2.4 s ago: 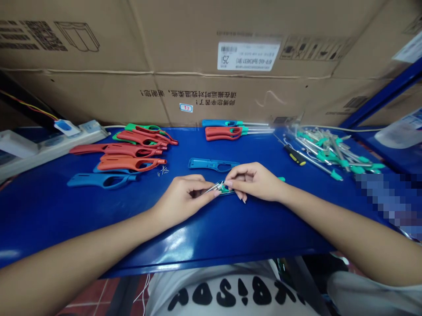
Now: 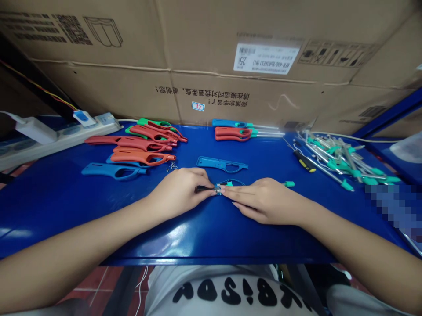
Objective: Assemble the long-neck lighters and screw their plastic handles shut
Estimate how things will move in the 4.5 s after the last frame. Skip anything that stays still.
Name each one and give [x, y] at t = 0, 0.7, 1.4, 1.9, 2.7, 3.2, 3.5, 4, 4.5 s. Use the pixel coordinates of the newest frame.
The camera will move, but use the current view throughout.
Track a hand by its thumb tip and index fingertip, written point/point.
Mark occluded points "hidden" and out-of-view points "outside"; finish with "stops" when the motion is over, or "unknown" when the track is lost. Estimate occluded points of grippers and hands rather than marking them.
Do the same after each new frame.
blue long-neck lighter body with metal neck and green trigger: [222, 189] [228, 189] stops
left hand: [214, 191]/[215, 192] [220, 196]/[231, 192] stops
right hand: [238, 206]/[220, 196] [240, 193]/[238, 189] [239, 193]/[239, 192] [242, 188]/[239, 190] [239, 189]/[238, 191] [241, 189]/[238, 193] [239, 190]/[238, 195] [243, 190]/[238, 194] [242, 187]/[235, 188]

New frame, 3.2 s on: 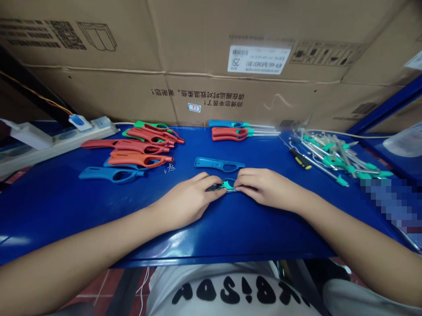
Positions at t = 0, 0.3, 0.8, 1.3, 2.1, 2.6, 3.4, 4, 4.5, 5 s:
blue plastic handle cover half: [219, 164] [219, 164] [219, 164] [219, 164] [233, 154] [224, 178] [222, 185] [223, 180] [223, 183] [221, 186]
left hand: [214, 197]/[229, 192] [215, 195]/[230, 193] [215, 195]/[230, 194] [212, 196]/[229, 194] [212, 181]/[219, 170] [210, 188]/[216, 176] [207, 192]/[216, 184] [211, 187]/[212, 180] [217, 190]/[221, 175] [220, 195]/[216, 185]
right hand: [238, 188]/[236, 192] [237, 189]/[236, 194] [241, 189]/[236, 193] [239, 186]/[232, 188] [246, 158]/[249, 159] [240, 179]/[232, 166] [234, 192]/[228, 181] [236, 184]/[235, 182] [237, 180]/[238, 184] [234, 190]/[226, 184]

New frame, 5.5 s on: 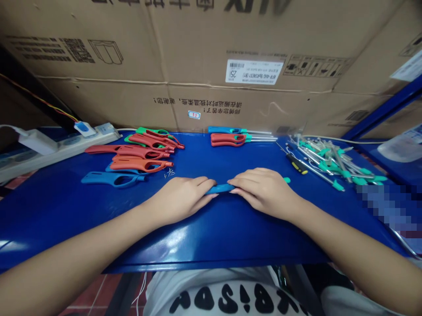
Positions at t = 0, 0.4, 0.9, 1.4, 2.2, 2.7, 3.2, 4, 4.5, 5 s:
blue long-neck lighter body with metal neck and green trigger: [224, 188] [213, 176] [221, 184] [221, 187] [228, 187] [235, 186] [237, 190] [226, 196] [235, 194] [239, 193]
blue plastic handle cover half: [221, 187] [208, 177] [216, 185] [216, 187] [223, 187] [228, 187] [229, 189] [223, 197] [229, 194] [232, 193]
black and yellow screwdriver: [294, 162] [294, 162] [294, 162] [294, 162] [294, 162] [291, 156] [297, 140] [180, 171] [224, 153] [248, 162]
small silver screw: hidden hidden hidden hidden hidden hidden hidden [164, 177] [192, 167] [219, 193]
left hand: [215, 196]/[215, 187] [204, 183]/[200, 182] [208, 191]/[212, 180] [212, 194]/[213, 187] [216, 197]/[220, 180] [210, 196]/[220, 182] [212, 198]/[222, 186] [217, 206]/[222, 196] [219, 207]/[229, 193] [223, 205]/[227, 188]
right hand: [234, 190]/[228, 185] [257, 172]/[250, 163] [239, 186]/[230, 177] [235, 187]/[237, 186] [242, 187]/[249, 186] [288, 162]/[295, 159] [285, 140]/[287, 141] [193, 169]/[191, 167] [246, 134]/[237, 143] [256, 137]/[252, 152]

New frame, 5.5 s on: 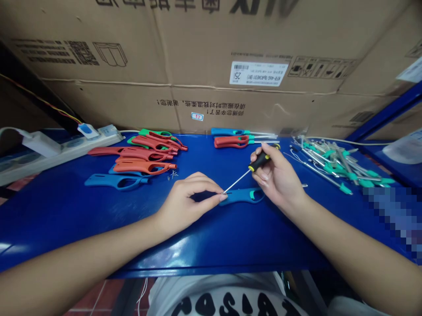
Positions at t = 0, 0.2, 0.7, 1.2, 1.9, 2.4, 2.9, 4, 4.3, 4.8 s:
black and yellow screwdriver: [256, 164] [255, 164] [255, 172] [250, 169] [250, 168] [248, 171] [247, 172] [256, 172] [256, 172] [252, 173]
small silver screw: [224, 194] [223, 194] [223, 206] [224, 205] [224, 199] stops
left hand: [226, 198]/[227, 198] [225, 199]/[226, 198] [225, 207]/[224, 211] [227, 207]/[227, 210] [224, 211]/[232, 192] [224, 211]/[232, 194] [224, 211]/[232, 195] [225, 203]/[228, 198] [226, 202]/[228, 200] [226, 204]/[228, 205]
right hand: [260, 141]/[259, 153] [260, 141]/[259, 153] [247, 160]/[249, 167] [242, 177]/[252, 140] [240, 175]/[253, 141] [237, 181]/[249, 146] [238, 182]/[248, 149] [250, 173]/[257, 143] [249, 173]/[258, 143] [244, 179]/[263, 137]

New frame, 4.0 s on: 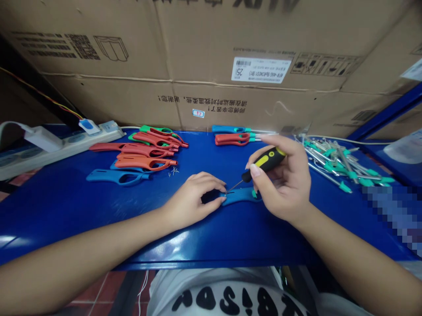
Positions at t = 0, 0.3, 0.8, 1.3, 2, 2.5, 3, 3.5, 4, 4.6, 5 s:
blue long-neck lighter body with metal neck and green trigger: [243, 194] [243, 194] [242, 194] [239, 195] [237, 197] [235, 199] [235, 199] [237, 198] [244, 197] stops
black and yellow screwdriver: [257, 168] [257, 167] [254, 168] [248, 169] [243, 169] [241, 171] [238, 171] [239, 174] [228, 172] [231, 172] [238, 176]
small silver screw: [224, 194] [225, 193] [226, 195] [227, 200] [226, 199] [226, 199] [227, 198] [227, 200] [227, 204] [227, 204] [230, 204]
left hand: [225, 199]/[228, 194] [226, 198]/[229, 196] [227, 200]/[228, 201] [230, 208]/[234, 194] [227, 210]/[235, 193] stops
right hand: [251, 169]/[259, 139] [250, 169]/[259, 139] [245, 175]/[265, 133] [238, 185]/[254, 146] [234, 186]/[249, 147] [233, 189]/[245, 149] [232, 191]/[237, 148] [234, 186]/[233, 154] [220, 176]/[212, 153] [232, 167]/[218, 149] [237, 170]/[225, 155]

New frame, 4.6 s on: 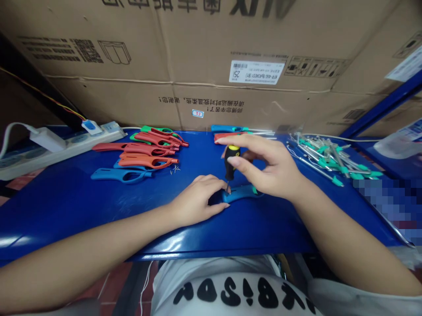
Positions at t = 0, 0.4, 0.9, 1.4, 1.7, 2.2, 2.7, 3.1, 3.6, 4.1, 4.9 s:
black and yellow screwdriver: [230, 165] [237, 169] [238, 167] [239, 168] [238, 166] [243, 167] [238, 165] [239, 171] [237, 166] [244, 165] [238, 165]
right hand: [231, 161]/[218, 145] [235, 164]/[224, 150] [241, 161]/[225, 146] [246, 159]/[226, 149] [242, 158]/[224, 147] [235, 170]/[231, 160] [245, 161]/[224, 146] [246, 166]/[223, 153] [237, 162]/[224, 147] [238, 165]/[228, 148] [242, 160]/[226, 145]

